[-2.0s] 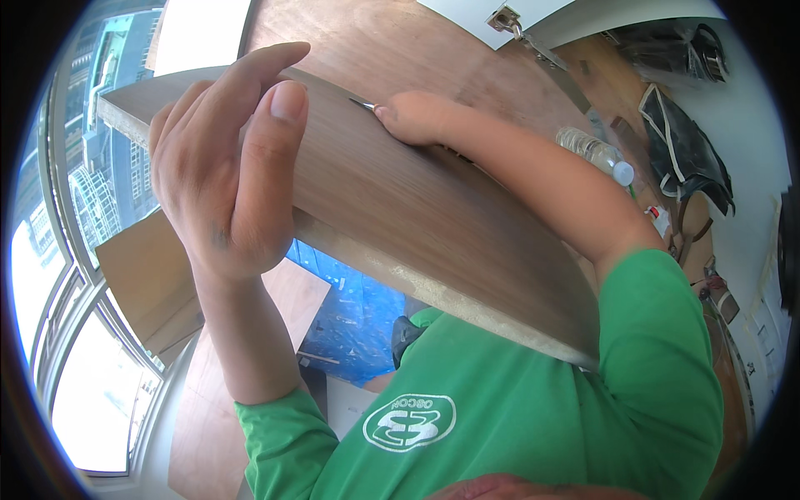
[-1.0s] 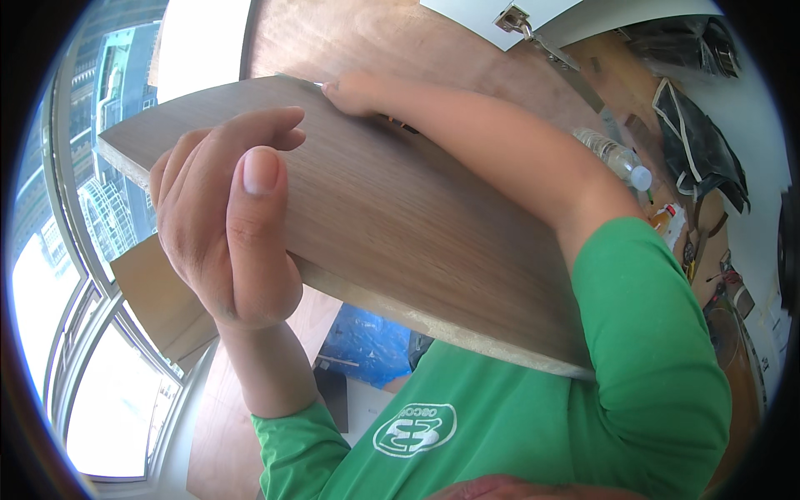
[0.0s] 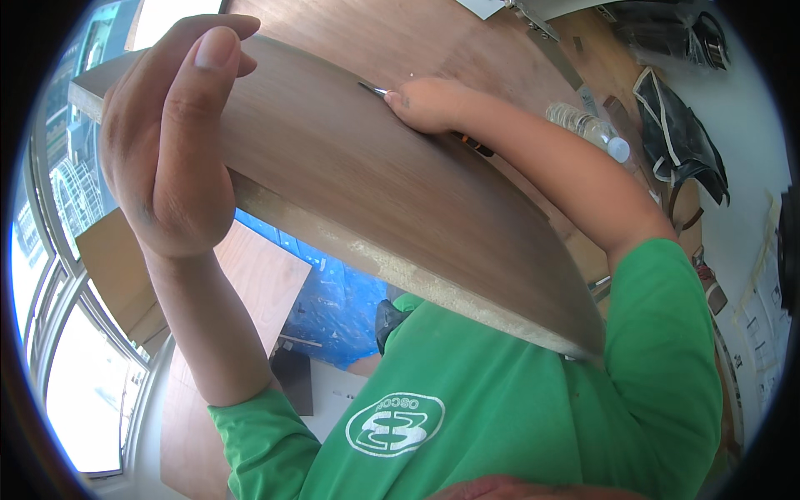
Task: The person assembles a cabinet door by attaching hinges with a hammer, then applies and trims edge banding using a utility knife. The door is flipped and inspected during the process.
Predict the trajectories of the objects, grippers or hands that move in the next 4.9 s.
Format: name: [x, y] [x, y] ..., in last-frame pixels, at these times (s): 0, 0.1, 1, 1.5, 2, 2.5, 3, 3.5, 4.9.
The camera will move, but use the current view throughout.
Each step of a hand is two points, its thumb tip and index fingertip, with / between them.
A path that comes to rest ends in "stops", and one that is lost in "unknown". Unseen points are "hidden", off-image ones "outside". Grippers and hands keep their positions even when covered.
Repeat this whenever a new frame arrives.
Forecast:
brown wood-grain cabinet door: [375, 187] [382, 197] [421, 215] [442, 218] [396, 214] [190, 98] [148, 73] [136, 67] [121, 64]
black and orange utility knife: [419, 112] [435, 122] [538, 206] [568, 233] [575, 206] [430, 90] [304, 51] stops
left hand: [198, 50]/[234, 18] [198, 51]/[232, 24] [195, 40]/[223, 24] [211, 36]/[235, 34] [170, 75]/[177, 46] unknown
right hand: [386, 95]/[406, 110] [406, 107]/[426, 122] [518, 193]/[529, 203] [550, 218]/[555, 225] [566, 208]/[576, 211] [404, 81]/[422, 94] [277, 42]/[302, 56] [270, 42]/[293, 54] [271, 39]/[296, 53]

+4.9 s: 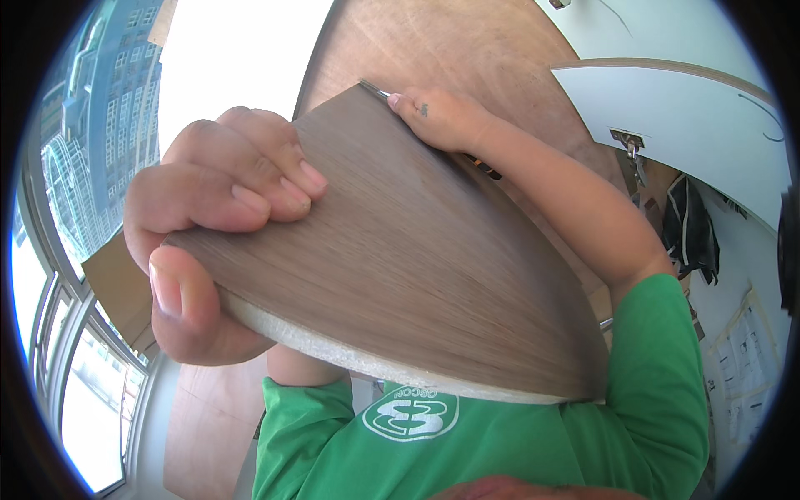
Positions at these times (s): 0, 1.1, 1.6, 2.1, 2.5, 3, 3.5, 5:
brown wood-grain cabinet door: [406, 260] [440, 222] [419, 236] [410, 232] [409, 234] [404, 242] [417, 241] [505, 279]
black and orange utility knife: [422, 121] [525, 216] [425, 126] [421, 128] [448, 137] [436, 134] [506, 201] [642, 361]
left hand: [163, 296]/[255, 224] [127, 274]/[261, 199] [148, 309]/[259, 237] [149, 321]/[261, 243] [156, 318]/[259, 243] [154, 321]/[270, 240] [157, 331]/[257, 236] [141, 174]/[114, 123]
right hand: [395, 97]/[407, 113] [499, 188]/[509, 206] [398, 99]/[415, 121] [391, 102]/[410, 122] [416, 107]/[436, 133] [399, 104]/[419, 130] [478, 170]/[496, 191] [640, 348]/[640, 350]

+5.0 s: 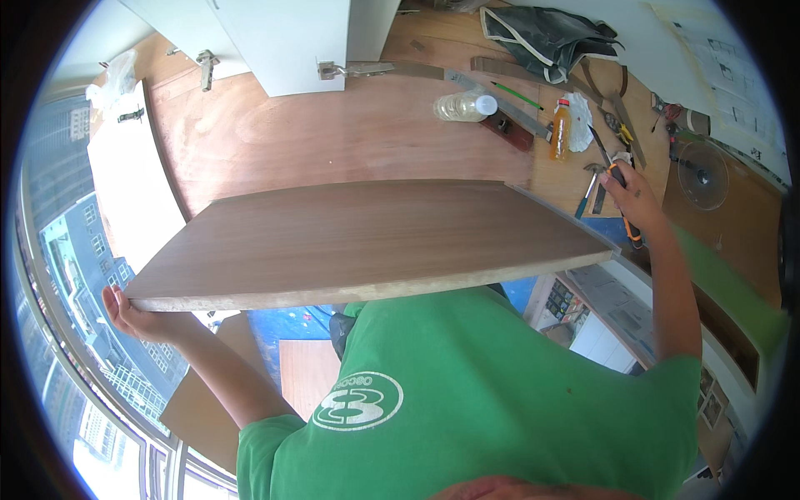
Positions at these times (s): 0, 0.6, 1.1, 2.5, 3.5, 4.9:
brown wood-grain cabinet door: [369, 240] [458, 229] [433, 239] [374, 246] [596, 259] hidden
black and orange utility knife: [620, 190] [555, 185] stops
thin strip of brown edge banding: [362, 182] [451, 187] [425, 193] [365, 147] [436, 145] [229, 170]
left hand: [120, 299]/[109, 292] [353, 272]/[300, 235] [334, 297]/[331, 273] [200, 265]/[195, 290] [267, 269]/[268, 236] [317, 243]/[300, 225]
right hand: [601, 181]/[610, 182] [545, 180]/[553, 184] [547, 191]/[531, 202] [537, 224]/[532, 235] [769, 301]/[772, 275] unknown

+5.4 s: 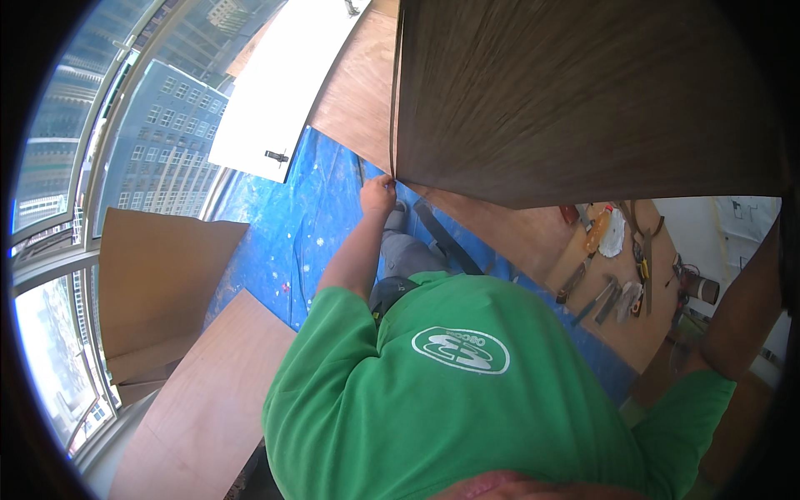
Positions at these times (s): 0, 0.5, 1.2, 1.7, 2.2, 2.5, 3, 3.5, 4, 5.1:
brown wood-grain cabinet door: hidden [570, 74] [638, 99] [629, 105] [618, 92] [621, 94] [612, 93] [601, 89] [606, 97] [612, 98]
thin strip of brown edge banding: [395, 100] [381, 99] [385, 36] [384, 40] [393, 41] [393, 46] [388, 37] [396, 24] [385, 55] [383, 57]
left hand: [392, 183]/[392, 181] [376, 197]/[373, 187] outside outside outside outside outside outside outside unknown

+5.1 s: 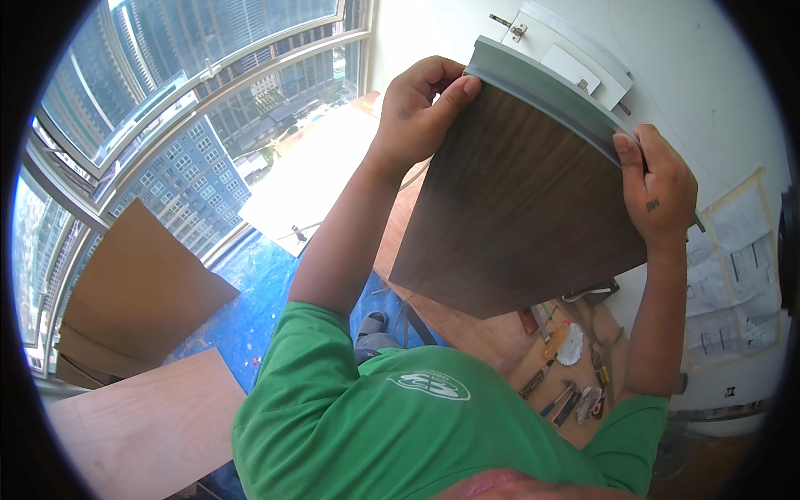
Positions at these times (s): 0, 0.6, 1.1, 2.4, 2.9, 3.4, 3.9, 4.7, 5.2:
brown wood-grain cabinet door: [519, 194] [512, 189] [509, 196] [545, 212] [520, 202] [540, 221] [531, 193] [503, 160] [502, 153]
black and orange utility knife: [534, 381] [534, 381] [534, 381] [534, 381] [534, 381] [533, 379] [523, 388] [526, 242] [465, 239]
thin strip of brown edge banding: [422, 169] [427, 152] [420, 182] hidden hidden hidden [429, 184] [420, 142] [415, 157]
left hand: [477, 83]/[472, 86] [446, 83]/[461, 79] [445, 142]/[444, 118] [450, 72]/[465, 23] [529, 61]/[500, 26] [575, 84]/[511, 62] [560, 87]/[553, 69] [469, 103]/[504, 77] [469, 110]/[500, 80]
right hand: [617, 132]/[641, 158] [617, 132]/[639, 153] [618, 128]/[638, 148] [608, 127]/[622, 142] [651, 302]/[641, 314] [520, 379]/[525, 385] [513, 384]/[514, 386] [508, 279]/[531, 271] [450, 282]/[471, 266]

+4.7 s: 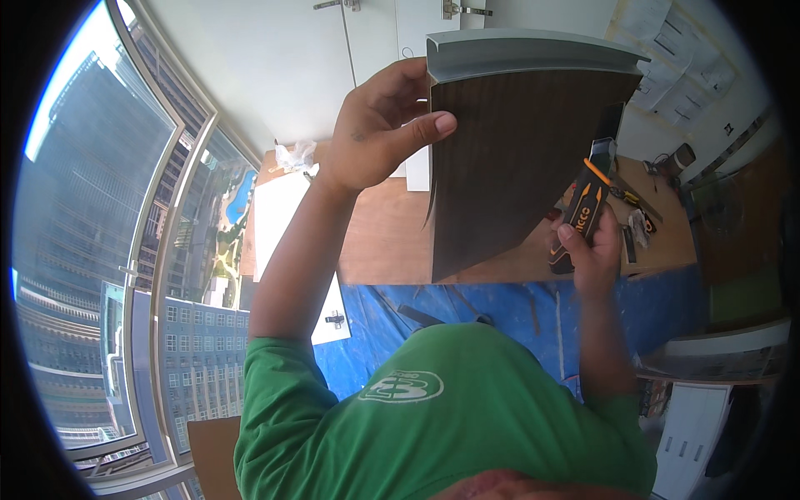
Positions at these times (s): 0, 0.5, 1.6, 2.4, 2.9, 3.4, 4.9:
brown wood-grain cabinet door: [519, 150] [499, 138] [500, 163] [530, 141] [525, 152] [516, 150] [515, 149]
black and orange utility knife: [584, 204] [535, 235] [544, 70] [536, 256] [503, 268] [494, 263] [487, 244]
thin strip of brown edge banding: [431, 187] [428, 200] [444, 183] [454, 182] [442, 186] [435, 191] [437, 234]
left hand: [451, 119]/[447, 66] [439, 120]/[435, 68] [436, 188]/[440, 173] [443, 190]/[447, 179] [433, 191]/[430, 183] [433, 198]/[430, 199] [440, 209]/[435, 195]
right hand: [564, 224]/[571, 203] [530, 264]/[529, 237] [559, 71]/[537, 29] [536, 280]/[533, 246] [511, 293]/[516, 275] [505, 289]/[514, 273] [500, 272]/[508, 255]

